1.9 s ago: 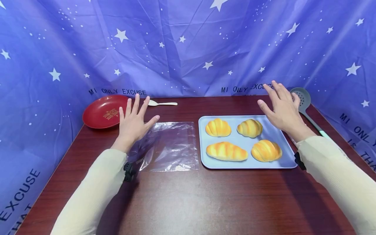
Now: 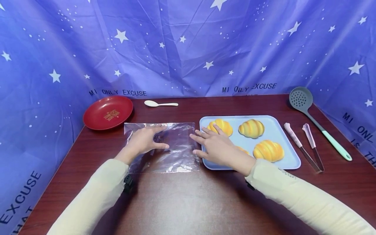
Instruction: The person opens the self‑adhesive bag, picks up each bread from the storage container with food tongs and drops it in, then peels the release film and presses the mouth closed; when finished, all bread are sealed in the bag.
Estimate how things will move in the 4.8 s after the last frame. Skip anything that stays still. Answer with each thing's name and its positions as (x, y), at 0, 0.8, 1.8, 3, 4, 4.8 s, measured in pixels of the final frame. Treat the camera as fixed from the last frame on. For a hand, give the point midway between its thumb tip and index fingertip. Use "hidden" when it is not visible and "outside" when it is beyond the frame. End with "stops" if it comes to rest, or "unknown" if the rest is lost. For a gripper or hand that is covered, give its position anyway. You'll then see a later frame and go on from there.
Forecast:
clear plastic bag: (163, 148) (162, 148) (161, 145) (160, 145) (161, 141) (160, 140)
left hand: (170, 137) (171, 143) (169, 144) (166, 141) (165, 138) (165, 136)
right hand: (194, 144) (194, 155) (194, 155) (193, 151) (193, 151) (190, 150)

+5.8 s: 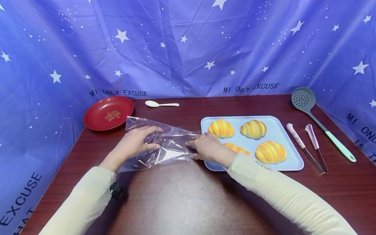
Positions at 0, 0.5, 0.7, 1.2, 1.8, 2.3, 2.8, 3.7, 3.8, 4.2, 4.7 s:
right hand: (191, 151) (191, 151) (191, 152) (191, 152) (190, 149) (190, 145) (193, 151) (196, 146) (197, 144) (205, 133) (237, 118)

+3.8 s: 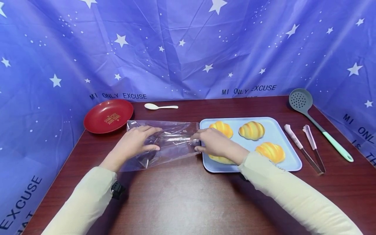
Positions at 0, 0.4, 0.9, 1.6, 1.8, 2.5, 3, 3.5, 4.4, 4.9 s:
pink-tipped food tongs: (307, 148) (307, 148) (307, 148) (307, 148) (307, 148) (306, 146) (306, 146) (306, 144) (310, 121) (307, 128)
right hand: (196, 145) (204, 135) (235, 120) (299, 120) (311, 124) (318, 139) (313, 145) (313, 145) (318, 127) (314, 131)

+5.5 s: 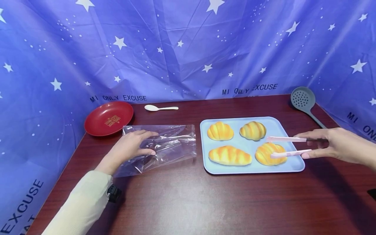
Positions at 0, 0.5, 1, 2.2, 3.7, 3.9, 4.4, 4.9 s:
pink-tipped food tongs: (297, 146) (296, 148) (296, 149) (268, 123) (195, 130) (190, 130) (181, 131) (174, 131)
golden croissant: (271, 154) (271, 154) (271, 155) (245, 128) (182, 139) (177, 139) (170, 140) (164, 140)
right hand: (306, 148) (304, 150) (303, 151) (276, 124) (201, 131) (195, 133) (186, 134) (179, 133)

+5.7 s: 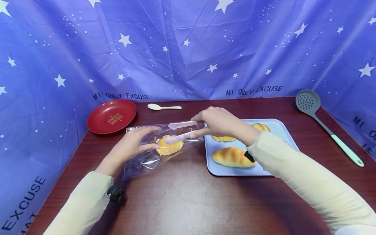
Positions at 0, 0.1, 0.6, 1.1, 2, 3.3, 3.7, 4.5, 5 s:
pink-tipped food tongs: (187, 130) (190, 129) (205, 130) (226, 124) (257, 122) (287, 129) (286, 130) (282, 129) (284, 124)
right hand: (193, 131) (196, 131) (213, 130) (233, 125) (265, 122) (295, 129) (292, 130) (290, 129) (293, 126)

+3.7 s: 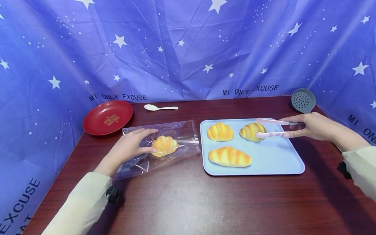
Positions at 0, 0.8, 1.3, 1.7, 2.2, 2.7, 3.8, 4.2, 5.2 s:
pink-tipped food tongs: (281, 129) (278, 129) (279, 123) (269, 119) (241, 121) (220, 126) (186, 128) (182, 128) (174, 130)
darker striped croissant: (253, 132) (251, 131) (252, 124) (239, 121) (212, 124) (193, 132) (163, 135) (163, 135) (157, 137)
right hand: (287, 129) (285, 128) (288, 125) (279, 120) (249, 122) (226, 127) (192, 128) (189, 128) (180, 129)

